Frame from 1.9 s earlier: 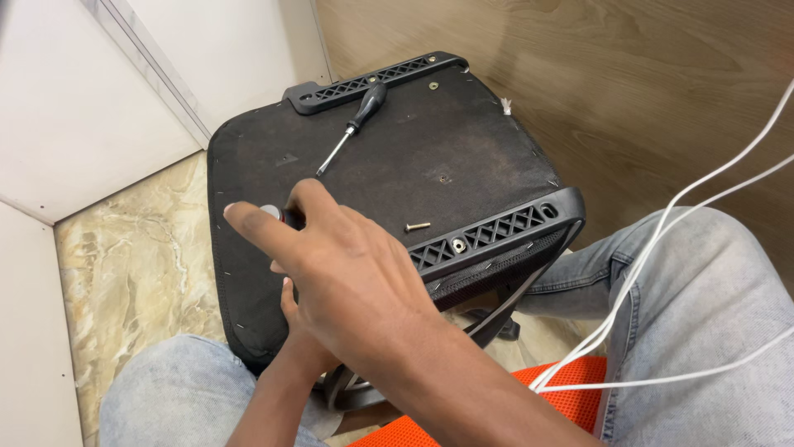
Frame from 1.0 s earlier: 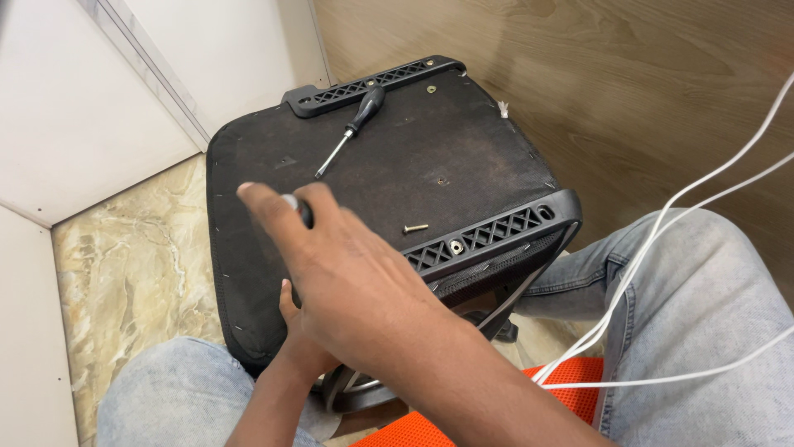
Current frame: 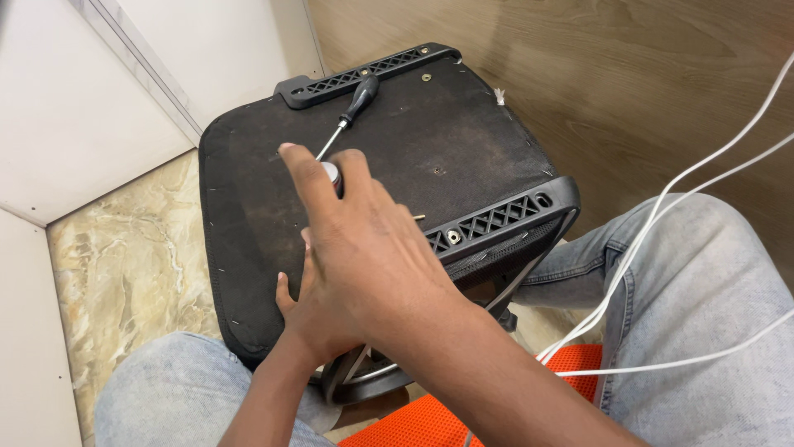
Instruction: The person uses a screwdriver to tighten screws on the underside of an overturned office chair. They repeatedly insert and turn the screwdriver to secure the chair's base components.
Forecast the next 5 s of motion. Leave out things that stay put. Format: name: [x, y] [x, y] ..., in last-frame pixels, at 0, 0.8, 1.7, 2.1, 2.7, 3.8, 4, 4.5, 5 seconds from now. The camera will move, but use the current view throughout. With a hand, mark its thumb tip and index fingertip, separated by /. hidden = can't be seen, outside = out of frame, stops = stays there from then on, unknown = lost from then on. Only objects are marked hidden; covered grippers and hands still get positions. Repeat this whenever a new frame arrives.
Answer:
red and black screwdriver: [331, 179] [309, 196] [309, 195] [289, 207] [326, 181] [317, 189] [311, 193] [284, 217] [285, 220]
left hand: [407, 324]/[356, 237] [400, 326]/[359, 253] [397, 325]/[359, 244] [385, 320]/[364, 268] [407, 326]/[363, 248] [405, 328]/[355, 248] [399, 331]/[356, 258] [380, 323]/[366, 270] [384, 331]/[364, 274]
right hand: [308, 270]/[295, 146] [298, 255]/[270, 180] [290, 289]/[250, 151] [298, 272]/[245, 197] [320, 275]/[276, 148] [306, 292]/[277, 174] [294, 305]/[259, 158] [297, 293]/[242, 201] [294, 288]/[234, 207]

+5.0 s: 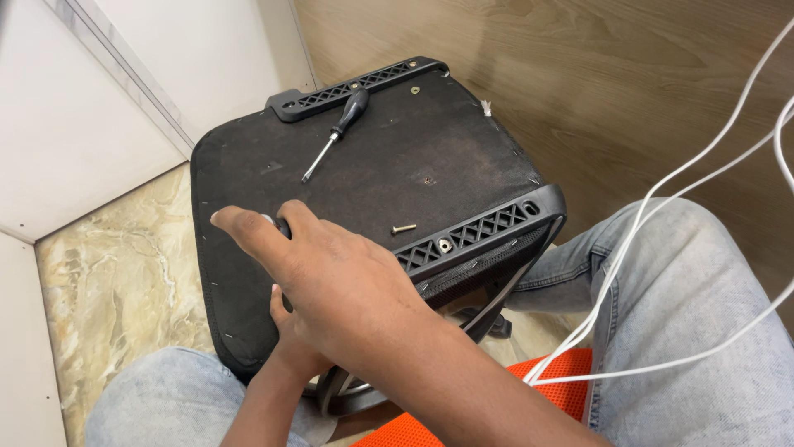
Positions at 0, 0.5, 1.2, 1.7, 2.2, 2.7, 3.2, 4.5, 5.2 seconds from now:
red and black screwdriver: [279, 227] [301, 211] [278, 226] [302, 202] [282, 223] [299, 209] [276, 215] [333, 214] [333, 223]
left hand: [378, 337]/[358, 280] [395, 330]/[362, 266] [382, 329]/[360, 268] [387, 331]/[358, 261] [388, 328]/[357, 262] [388, 330]/[347, 254] [392, 333]/[361, 260] [398, 347]/[360, 247] [394, 352]/[361, 255]
right hand: [288, 295]/[228, 216] [300, 301]/[258, 189] [287, 290]/[212, 218] [283, 304]/[236, 169] [289, 300]/[224, 212] [300, 290]/[241, 170] [289, 290]/[224, 203] [322, 240]/[301, 157] [304, 227]/[304, 165]

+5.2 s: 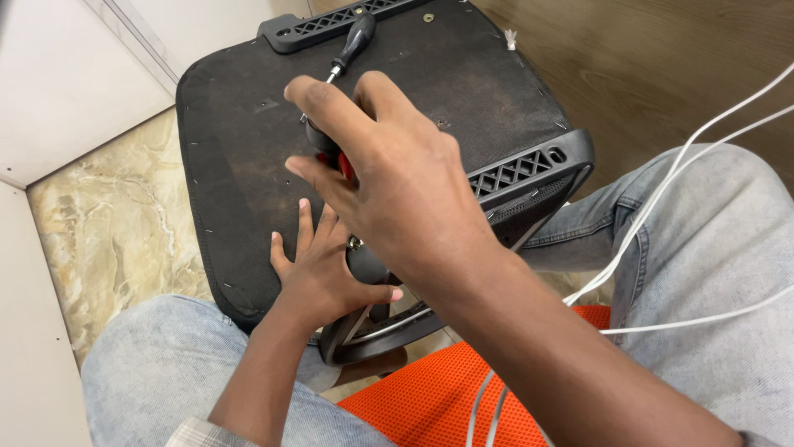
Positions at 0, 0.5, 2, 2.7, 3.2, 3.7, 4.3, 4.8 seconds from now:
red and black screwdriver: [337, 159] [326, 153] [336, 108] [285, 165] [294, 143] [277, 146] [297, 117] [330, 110]
left hand: [404, 306]/[367, 206] [406, 304]/[365, 209] [404, 300]/[362, 207] [412, 289]/[356, 206] [405, 267]/[377, 196] [411, 259]/[380, 192] [406, 281]/[355, 196] [412, 297]/[367, 201]
right hand: [305, 163]/[301, 85] [322, 179]/[296, 75] [321, 186]/[277, 71] [297, 202]/[240, 102] [288, 205]/[185, 72] [287, 221]/[198, 120] [313, 246]/[245, 106] [335, 175]/[280, 75]

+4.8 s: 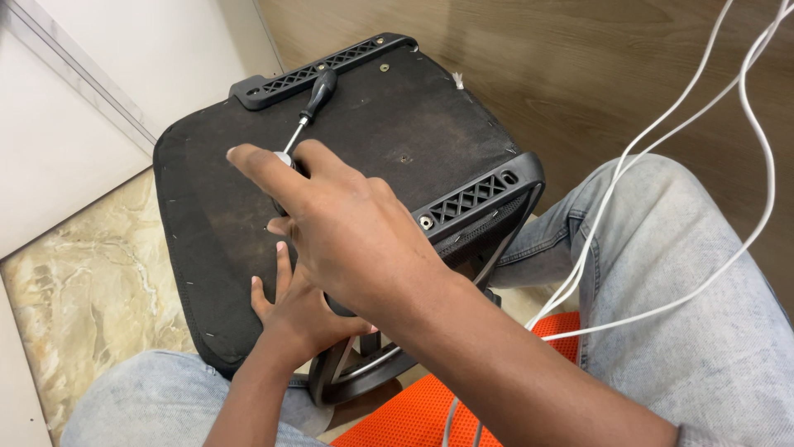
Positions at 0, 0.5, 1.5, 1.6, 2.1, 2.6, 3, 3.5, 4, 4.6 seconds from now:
red and black screwdriver: [287, 174] [264, 188] [266, 179] [256, 186] [255, 196] [253, 189] [265, 190] [264, 199] [267, 192] [283, 188]
left hand: [388, 332]/[339, 244] [380, 320]/[337, 248] [394, 314]/[330, 225] [394, 318]/[338, 242] [379, 321]/[333, 247] [375, 318]/[328, 249] [382, 319]/[334, 250] [384, 315]/[325, 233] [381, 311]/[330, 243] [385, 314]/[328, 237]
right hand: [296, 229]/[239, 150] [275, 281]/[216, 174] [280, 250]/[203, 165] [284, 257]/[195, 174] [279, 283]/[189, 171] [279, 288]/[196, 174] [264, 266]/[216, 165] [267, 294]/[208, 185] [268, 283]/[213, 169] [274, 281]/[225, 157]

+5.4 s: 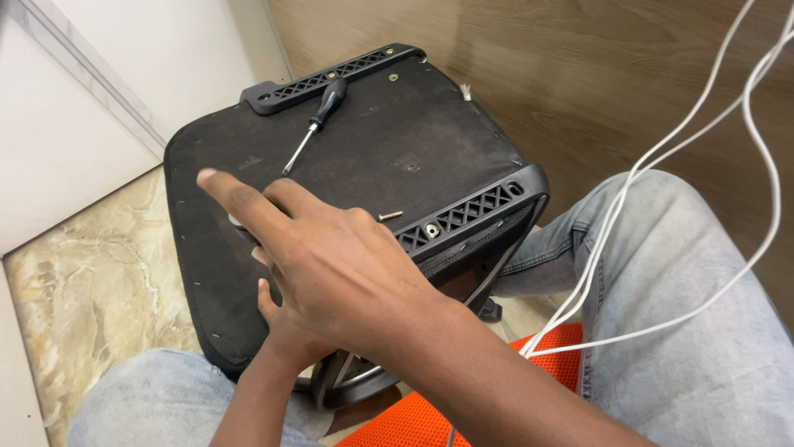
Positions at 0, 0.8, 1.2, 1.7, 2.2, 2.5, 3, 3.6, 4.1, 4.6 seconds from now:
red and black screwdriver: [246, 228] [275, 200] [337, 170] [286, 195] [406, 148] [459, 149] [471, 160] [402, 195] [380, 193] [380, 193]
left hand: [380, 328]/[342, 263] [402, 321]/[347, 243] [396, 337]/[351, 247] [399, 320]/[347, 242] [390, 346]/[344, 247] [385, 349]/[341, 247] [332, 262]/[323, 238] [361, 250]/[358, 244] [391, 228]/[386, 227] [423, 252]/[419, 231]
right hand: [275, 287]/[225, 177] [268, 280]/[208, 189] [303, 211]/[287, 141] [297, 246]/[239, 185] [375, 150]/[384, 48] [438, 143]/[454, 64] [480, 137]/[512, 108] [423, 175]/[445, 167] [403, 248]/[390, 220] [441, 237]/[434, 224]

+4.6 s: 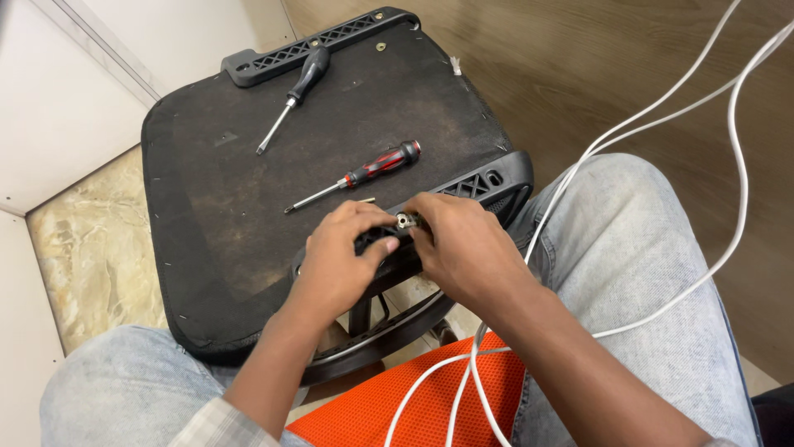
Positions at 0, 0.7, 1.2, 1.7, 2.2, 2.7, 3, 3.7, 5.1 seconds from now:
left hand: [398, 243]/[397, 220] [400, 245]/[400, 218] [402, 240]/[393, 209] [398, 247]/[385, 208] [408, 254]/[384, 200] [402, 249]/[386, 204] [401, 248]/[388, 209] [405, 249]/[389, 209] [407, 251]/[377, 199]
right hand: [416, 230]/[410, 215] [421, 252]/[413, 222] [418, 231]/[409, 210] [399, 222]/[408, 212] [404, 226]/[409, 214] [418, 234]/[402, 209] [412, 229]/[403, 208] [402, 224]/[410, 220] [411, 241]/[395, 209]

